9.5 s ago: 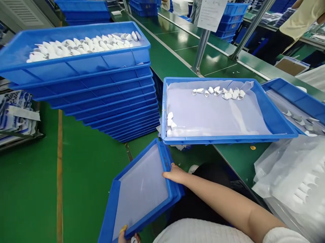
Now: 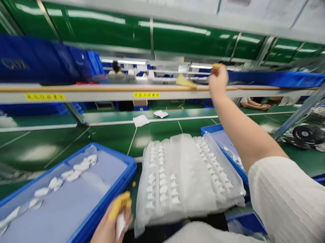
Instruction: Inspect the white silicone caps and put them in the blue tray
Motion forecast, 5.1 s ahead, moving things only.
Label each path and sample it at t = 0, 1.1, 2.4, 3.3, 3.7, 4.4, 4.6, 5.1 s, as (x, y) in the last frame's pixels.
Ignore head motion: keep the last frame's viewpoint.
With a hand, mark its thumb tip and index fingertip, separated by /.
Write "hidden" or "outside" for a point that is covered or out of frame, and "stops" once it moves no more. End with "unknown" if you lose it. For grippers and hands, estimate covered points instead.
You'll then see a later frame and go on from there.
white silicone cap: (120, 225) (183, 192) (182, 197) (181, 194) (182, 196) (181, 193) (181, 193) (183, 195)
left hand: (127, 190)/(132, 190) (185, 202)/(181, 193) (185, 205)/(180, 200) (181, 202)/(177, 199) (180, 204)/(178, 204) (181, 200)/(176, 199) (181, 201)/(177, 199) (181, 203)/(178, 206)
right hand: (214, 79)/(211, 72) (179, 195)/(186, 192) (183, 180)/(187, 192) (182, 201)/(177, 189) (183, 179)/(184, 195) (184, 199)/(181, 188) (182, 197)/(180, 190) (184, 184)/(185, 197)

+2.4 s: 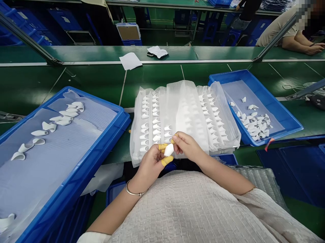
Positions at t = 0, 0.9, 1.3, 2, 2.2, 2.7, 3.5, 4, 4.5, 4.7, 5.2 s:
right hand: (172, 136)/(176, 145) (168, 155)/(165, 142) (172, 135)/(173, 148) (171, 153)/(169, 143) (169, 151)/(168, 143) (172, 140)/(173, 150) (170, 150)/(171, 150) (171, 146)/(175, 152) (171, 155)/(168, 144) (171, 147)/(174, 151) (171, 155)/(168, 144)

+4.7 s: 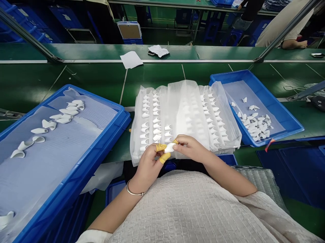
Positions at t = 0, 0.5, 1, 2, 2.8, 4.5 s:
white silicone cap: (170, 147) (169, 147) (169, 148) (171, 152) (171, 158) (168, 123)
left hand: (167, 154)/(165, 150) (167, 153)/(164, 151) (168, 153)/(164, 151) (168, 156)/(165, 158) (169, 163)/(160, 166) (0, 207)/outside
right hand: (171, 146)/(175, 150) (171, 155)/(169, 143) (171, 154)/(171, 147) (170, 159)/(170, 155) (172, 162)/(175, 161) unknown

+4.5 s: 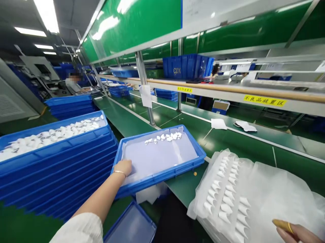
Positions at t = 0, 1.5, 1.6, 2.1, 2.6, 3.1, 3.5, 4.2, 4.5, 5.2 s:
white silicone cap: hidden (152, 157) (158, 156) (225, 207) (247, 218) (244, 220) (245, 221) (243, 222) (245, 233) (246, 228)
white silicone cap: hidden hidden hidden (227, 185) (227, 196) (230, 223) (229, 226) (228, 225) (229, 233) (229, 229)
left hand: (136, 163)/(134, 160) (154, 147)/(155, 149) (160, 145)/(160, 149) (230, 188)/(226, 191) (227, 193)/(228, 194) (245, 229)/(243, 218) (241, 230)/(245, 217) (243, 235)/(239, 220) (241, 238)/(240, 228) (242, 237)/(241, 224)

